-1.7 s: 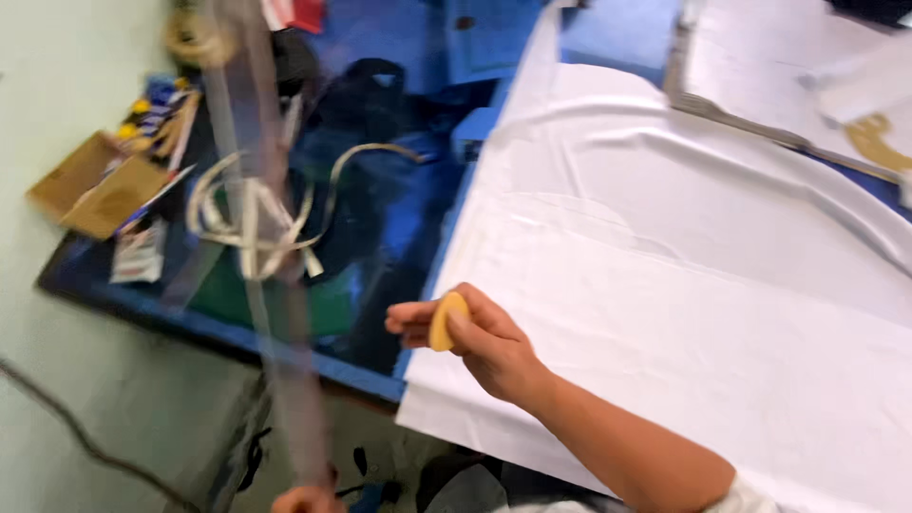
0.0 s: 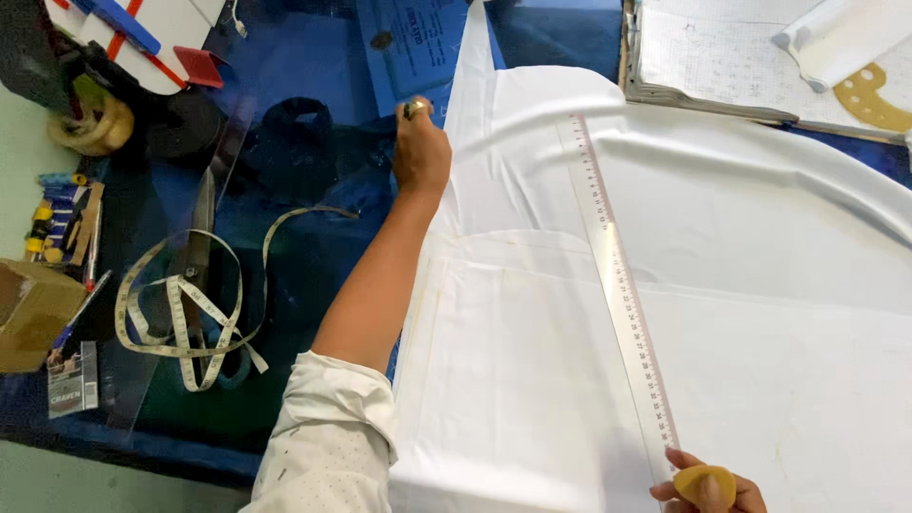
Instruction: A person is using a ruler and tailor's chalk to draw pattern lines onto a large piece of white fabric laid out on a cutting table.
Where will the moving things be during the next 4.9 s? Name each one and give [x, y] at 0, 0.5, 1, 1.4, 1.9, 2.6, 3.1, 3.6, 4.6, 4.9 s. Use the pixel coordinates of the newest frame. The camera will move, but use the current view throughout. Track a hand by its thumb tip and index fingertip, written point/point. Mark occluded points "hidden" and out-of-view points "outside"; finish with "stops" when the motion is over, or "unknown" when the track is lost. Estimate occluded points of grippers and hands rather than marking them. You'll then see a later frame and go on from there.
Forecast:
long clear ruler with red markings: hidden [525, 344] [411, 365] [351, 346] [389, 351] [382, 347] [391, 353] [389, 353] [378, 394] [377, 412]
yellow tailor's chalk: hidden [595, 483] [454, 482] [476, 405] [453, 272] [440, 240] [441, 237] [439, 237] [421, 306] [421, 307]
left hand: [428, 126]/[430, 113] [436, 330]/[444, 316] [407, 340]/[392, 302] [356, 337]/[349, 312] [391, 345]/[391, 324] [380, 354]/[385, 311] [385, 357]/[388, 312] [385, 362]/[387, 318] [374, 401]/[377, 353] [371, 426]/[373, 378]

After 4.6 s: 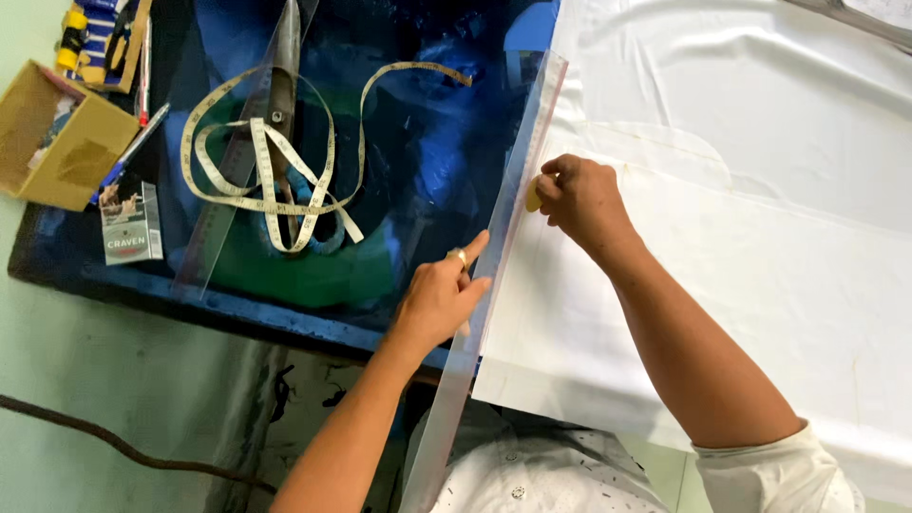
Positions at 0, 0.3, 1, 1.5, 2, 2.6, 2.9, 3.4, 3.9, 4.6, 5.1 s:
long clear ruler with red markings: [487, 278] [481, 297] [473, 315] [476, 331] [475, 328] [436, 296] [484, 288] [487, 275] [511, 183] [901, 390] [877, 355]
yellow tailor's chalk: [537, 194] [536, 195] [517, 258] [513, 274] [498, 341] [532, 388] [568, 429] [602, 451] [699, 434] outside outside
left hand: [485, 284]/[486, 237] [476, 310]/[477, 263] [478, 324]/[479, 275] [468, 353]/[467, 305] [470, 350]/[467, 300] [440, 293]/[430, 247] [487, 275]/[480, 258] [486, 276]/[480, 255] [529, 181]/[524, 145] [908, 394]/[892, 373] [880, 367]/[858, 347]
right hand: [538, 183]/[546, 174] [541, 182]/[545, 176] [517, 244]/[522, 237] [516, 262]/[520, 253] [497, 333]/[499, 322] [534, 392]/[527, 370] [567, 424]/[561, 425] [601, 439]/[590, 442] [713, 428]/[689, 428] outside outside

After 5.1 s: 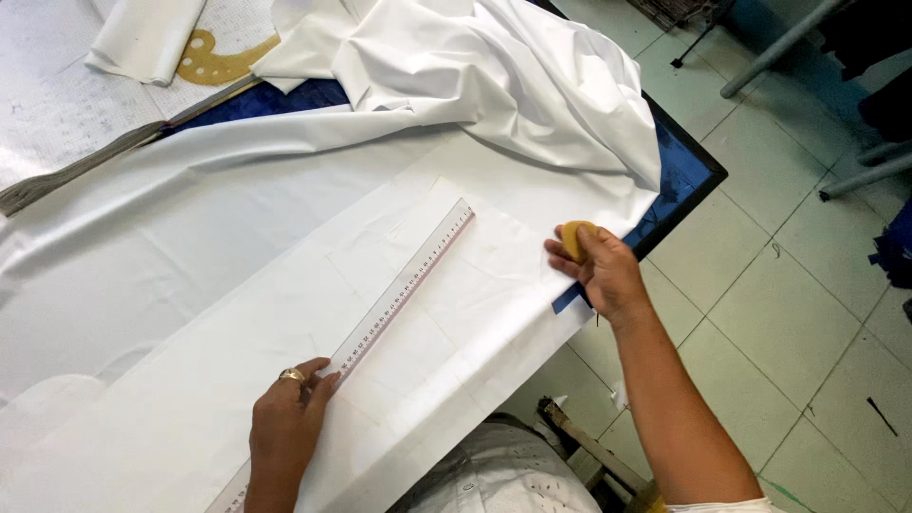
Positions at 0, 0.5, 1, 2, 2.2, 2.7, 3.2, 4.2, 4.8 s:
long clear ruler with red markings: [336, 363] [340, 356] [329, 377] [331, 312] [334, 310] [333, 316] [323, 326] [326, 324] [315, 334]
yellow tailor's chalk: [579, 239] [531, 167] [494, 145] [494, 142] [482, 135] [480, 137] [469, 124] [468, 128] [458, 133]
left hand: [332, 380]/[327, 367] [432, 318]/[420, 311] [387, 317]/[361, 309] [388, 241]/[376, 224] stops
right hand: [579, 229]/[568, 228] [527, 159]/[521, 167] [491, 139]/[480, 140] [492, 133]/[481, 138] [478, 125]/[473, 131] [476, 126]/[469, 133] [467, 128]/[470, 132] [468, 131]/[470, 134] [460, 139]/[467, 142]

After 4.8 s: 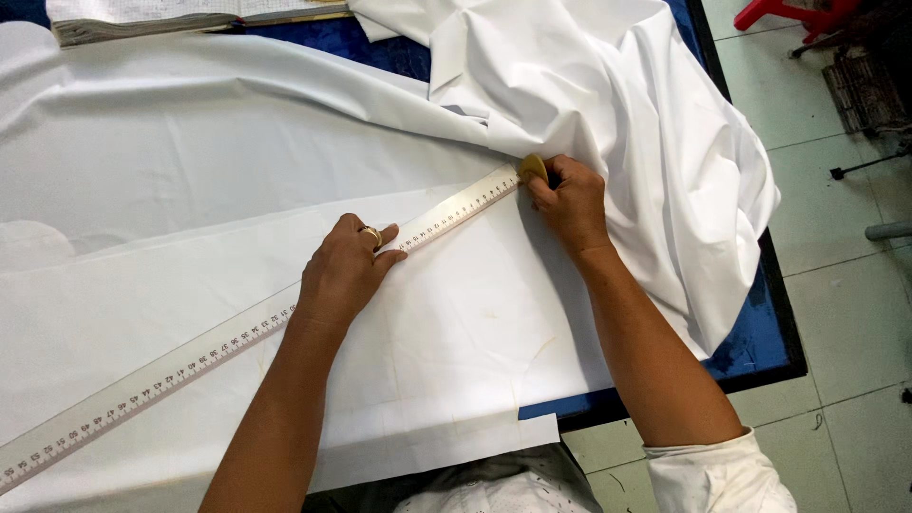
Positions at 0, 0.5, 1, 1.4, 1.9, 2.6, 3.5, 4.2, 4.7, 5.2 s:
long clear ruler with red markings: [271, 316] [296, 327] [403, 405] [414, 408] [410, 409] [408, 409] [484, 250] [637, 400] stops
yellow tailor's chalk: [532, 171] [601, 230] [643, 283] [633, 298] [638, 303] [612, 307] [747, 374] [686, 430] [680, 422] [682, 418]
left hand: [394, 254]/[389, 231] [388, 276]/[373, 264] [460, 374]/[452, 342] [471, 380]/[465, 348] [468, 381]/[462, 349] [467, 384]/[459, 348] [414, 172]/[393, 167] [559, 278]/[535, 231] [554, 272]/[535, 222] [569, 291]/[533, 221]
right hand: [531, 179]/[537, 185] [589, 230]/[596, 238] [643, 274]/[632, 270] [628, 294]/[622, 294] [629, 300]/[632, 303] [605, 304]/[611, 313] [736, 374]/[724, 359] [685, 431]/[677, 423] [682, 422]/[672, 413] [683, 415]/[672, 408]

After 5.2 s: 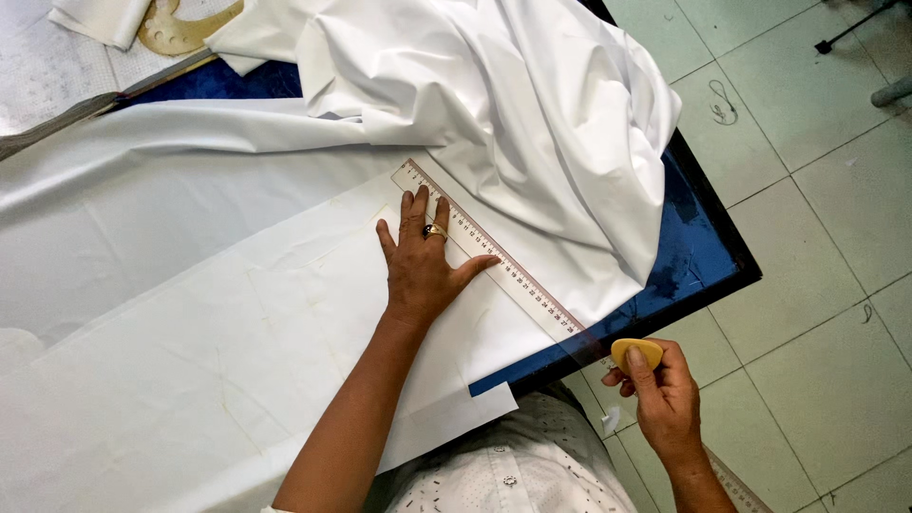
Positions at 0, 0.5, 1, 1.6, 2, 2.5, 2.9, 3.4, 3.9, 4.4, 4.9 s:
long clear ruler with red markings: [587, 352] [595, 352] [588, 346] [564, 335] [550, 323] [558, 328] [573, 336] [574, 336] [578, 342] [601, 364] [482, 376]
yellow tailor's chalk: [637, 356] [622, 314] [631, 297] [437, 158] [412, 143] [499, 232] [522, 249] [602, 326] [610, 391] [629, 410] [528, 432]
left hand: [496, 260]/[442, 202] [498, 258]/[446, 197] [499, 259]/[447, 199] [496, 259]/[446, 198] [497, 260]/[444, 201] [498, 257]/[443, 199] [521, 278]/[505, 277] [544, 304]/[510, 287] [535, 305]/[508, 277] [498, 312]/[484, 289] [373, 252]/[353, 233]
right hand: [635, 354]/[628, 349] [625, 308]/[610, 300] [626, 289]/[618, 288] [438, 163]/[442, 138] [420, 140]/[415, 126] [498, 235]/[494, 220] [526, 253]/[519, 237] [604, 327]/[592, 308] [613, 383]/[605, 381] [626, 401]/[621, 407] [528, 423]/[526, 428]

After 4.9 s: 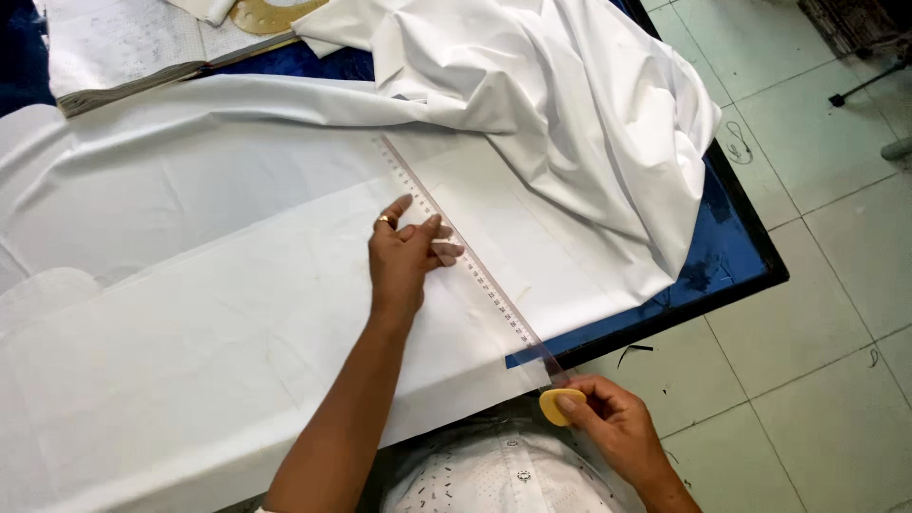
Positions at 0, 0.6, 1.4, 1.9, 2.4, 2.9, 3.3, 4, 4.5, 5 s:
long clear ruler with red markings: [524, 345] [556, 358] [554, 353] [554, 351] [563, 356] [566, 356] [560, 353] stops
yellow tailor's chalk: [561, 406] [568, 393] [616, 279] [645, 356] [586, 401] [603, 391] [586, 381] [580, 385] [581, 386] [652, 322]
left hand: [436, 217]/[414, 203] [500, 238]/[482, 193] [510, 239]/[492, 198] [508, 239]/[492, 199] [510, 239]/[492, 200] [513, 240]/[494, 197] [511, 242]/[494, 197] [506, 237]/[492, 196] [509, 242]/[494, 198] [504, 226]/[495, 202]
right hand: [562, 397]/[559, 403] [570, 388]/[565, 387] [637, 266]/[627, 269] [664, 348]/[652, 352] [589, 389]/[578, 392] [607, 380]/[593, 382] [590, 371]/[580, 376] [585, 376]/[575, 378] [585, 378]/[577, 379] [643, 312]/[646, 311]

